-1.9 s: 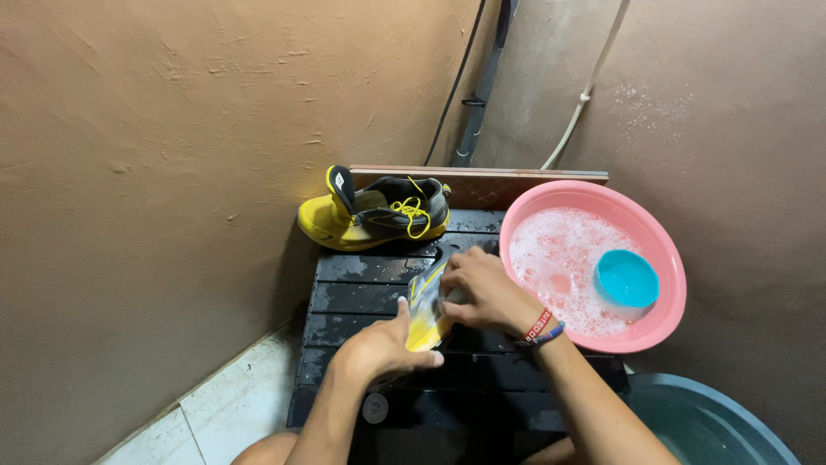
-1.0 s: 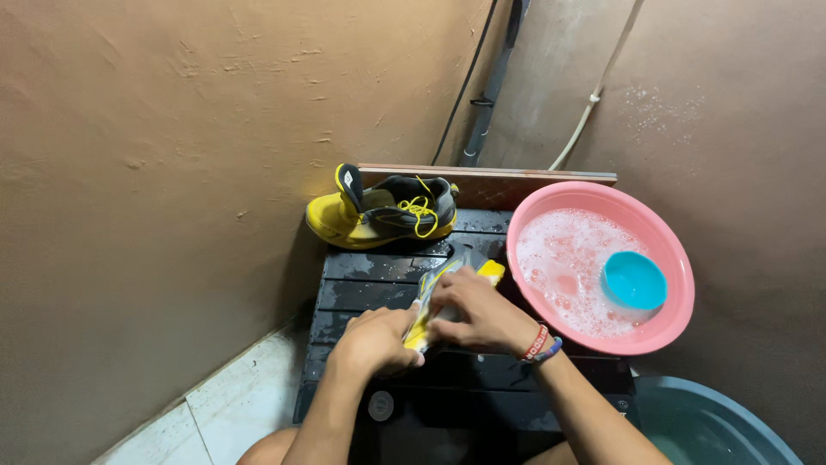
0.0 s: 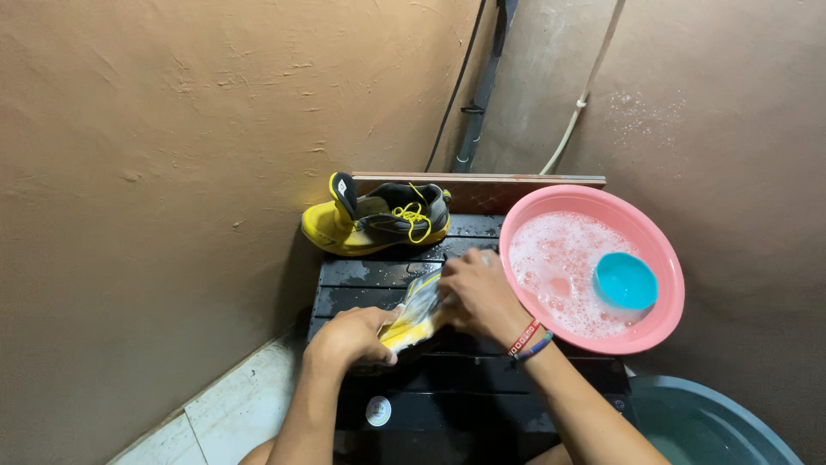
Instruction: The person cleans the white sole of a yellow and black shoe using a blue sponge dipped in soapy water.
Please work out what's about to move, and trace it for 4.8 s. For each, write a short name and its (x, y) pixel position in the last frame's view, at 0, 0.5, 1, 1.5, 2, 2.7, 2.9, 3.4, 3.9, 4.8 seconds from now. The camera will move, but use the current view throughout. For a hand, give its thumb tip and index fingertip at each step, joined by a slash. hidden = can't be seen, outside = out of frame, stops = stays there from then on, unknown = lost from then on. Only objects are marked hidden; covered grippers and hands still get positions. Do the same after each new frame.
light blue scrubbing brush: (453, 297) (440, 324) (454, 300) (441, 326) (456, 275) (436, 283) (421, 295) (424, 294) (446, 267) (450, 261)
left hand: (396, 360)/(399, 321) (396, 357)/(398, 321) (396, 356)/(399, 317) (396, 355)/(397, 315) (395, 358)/(396, 317) (393, 368)/(387, 330) (390, 363)/(385, 328) (391, 361)/(387, 329) (392, 361)/(390, 335) (396, 369)/(388, 341)
right hand: (447, 317)/(449, 304) (442, 344)/(443, 332) (450, 311)/(450, 304) (434, 341)/(432, 333) (440, 280)/(452, 274) (424, 289)/(433, 280) (418, 315)/(428, 297) (417, 313)/(426, 296) (441, 287)/(449, 276) (439, 274)/(453, 267)

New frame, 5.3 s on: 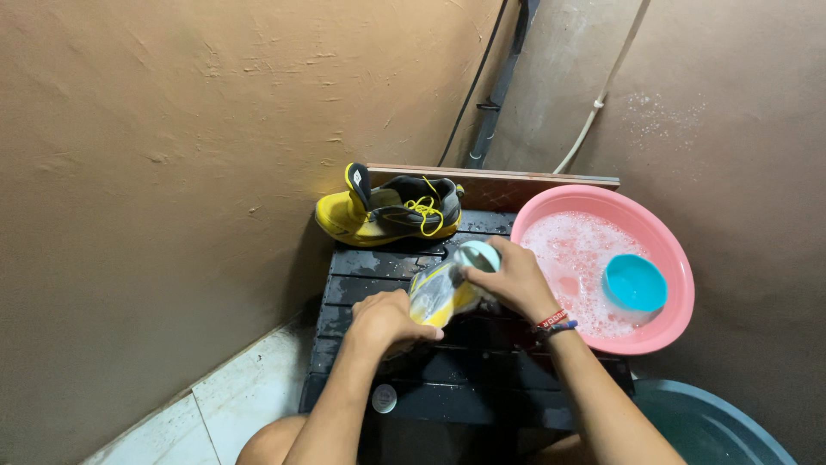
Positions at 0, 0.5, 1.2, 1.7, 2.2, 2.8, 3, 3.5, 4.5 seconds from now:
soapy yellow and grey shoe: (431, 301) (420, 319) (431, 308) (424, 302) (421, 294) (423, 300) (418, 304) (409, 312) (403, 313)
light blue scrubbing brush: (479, 257) (445, 272) (478, 261) (476, 254) (479, 252) (471, 254) (446, 286) (460, 281) (467, 282)
left hand: (444, 335)/(405, 311) (435, 323)/(398, 296) (434, 322)/(423, 289) (426, 315)/(405, 282) (434, 316)/(400, 269) (434, 331)/(414, 271) (432, 328)/(416, 273) (400, 338)/(412, 280) (424, 335)/(430, 280)
right hand: (468, 270)/(480, 259) (431, 287)/(452, 271) (462, 271)/(484, 260) (462, 263)/(484, 256) (469, 267)/(488, 254) (465, 268)/(478, 251) (436, 299)/(448, 275) (453, 288)/(470, 281) (450, 286)/(469, 284)

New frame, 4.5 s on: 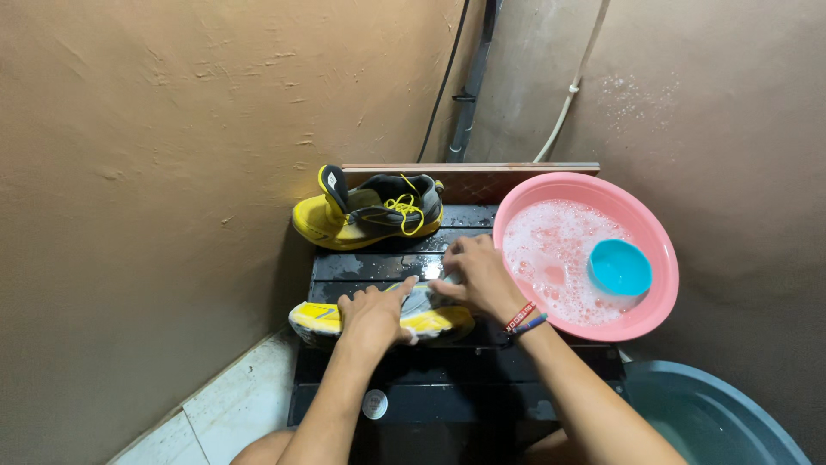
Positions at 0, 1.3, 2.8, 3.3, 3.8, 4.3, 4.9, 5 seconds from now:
soapy yellow and grey shoe: (387, 316) (388, 318) (385, 317) (388, 318) (383, 317) (379, 288) stops
light blue scrubbing brush: (450, 280) (451, 282) (437, 335) (453, 300) (458, 308) (422, 341) (426, 332) (423, 349)
left hand: (410, 337)/(413, 280) (410, 336)/(413, 284) (409, 339)/(419, 289) (413, 346)/(419, 286) (407, 363)/(430, 296) (393, 330)/(423, 282) (382, 335)/(420, 285) (384, 341)/(421, 285)
right hand: (433, 286)/(452, 281) (434, 296)/(450, 289) (420, 364)/(442, 348) (432, 316)/(454, 305) (438, 327)/(455, 315) (404, 376)/(417, 353) (411, 353)/(427, 344) (413, 370)/(426, 357)

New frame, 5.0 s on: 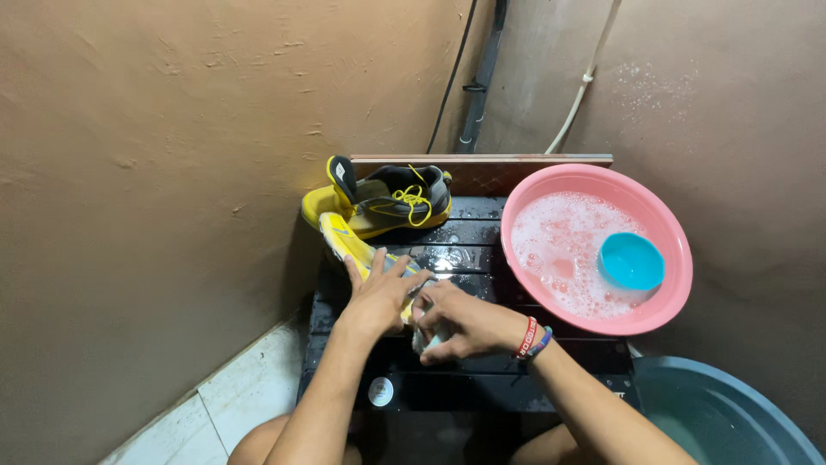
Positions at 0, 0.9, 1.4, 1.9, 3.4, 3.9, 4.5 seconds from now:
soapy yellow and grey shoe: (383, 276) (386, 274) (388, 277) (383, 274) (372, 299) stops
light blue scrubbing brush: (429, 338) (427, 335) (439, 338) (429, 320) (452, 283) (436, 292) (454, 281)
left hand: (391, 331)/(428, 275) (394, 324)/(427, 275) (391, 327)/(426, 275) (390, 328)/(424, 274) (413, 316)/(398, 273) (411, 304)/(398, 277) (415, 317)/(396, 273)
right hand: (418, 359)/(432, 346) (419, 356)/(437, 340) (431, 360)/(446, 344) (411, 337)/(431, 323) (435, 281)/(454, 285) (411, 297)/(432, 294) (435, 278)/(452, 279)

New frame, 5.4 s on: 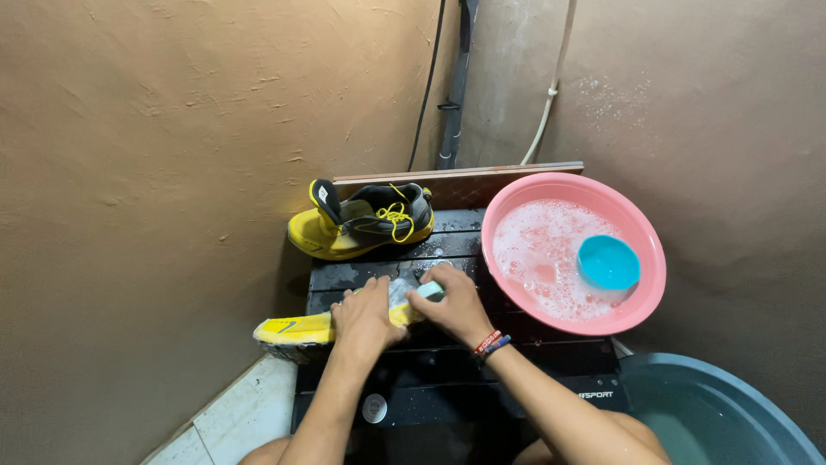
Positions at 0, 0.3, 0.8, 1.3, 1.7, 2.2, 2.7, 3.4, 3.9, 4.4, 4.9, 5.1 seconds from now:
soapy yellow and grey shoe: (363, 318) (365, 314) (428, 271) (440, 290) (431, 288) (425, 287) (415, 283) (418, 286) (427, 282) (410, 283) stops
light blue scrubbing brush: (429, 292) (461, 256) (492, 240) (486, 245) (480, 253) (477, 253) (460, 267) (464, 263) (482, 246) (465, 249) (463, 244) (466, 253)
left hand: (401, 334)/(384, 285) (410, 331)/(380, 274) (446, 318)/(400, 250) (476, 342)/(415, 244) (455, 330)/(401, 244) (450, 330)/(396, 244) (445, 307)/(391, 239) (458, 309)/(402, 239) (455, 318)/(399, 240) (433, 315)/(385, 241) (438, 322)/(369, 239) (430, 323)/(377, 239)
right hand: (407, 293)/(426, 289) (435, 254)/(453, 265) (508, 212)/(497, 225) (479, 235)/(486, 234) (467, 250)/(482, 243) (460, 244)/(478, 241) (435, 283)/(459, 263) (432, 277)/(459, 257) (457, 244)/(477, 235) (464, 235)/(469, 236) (459, 233)/(466, 232) (450, 240)/(459, 250)

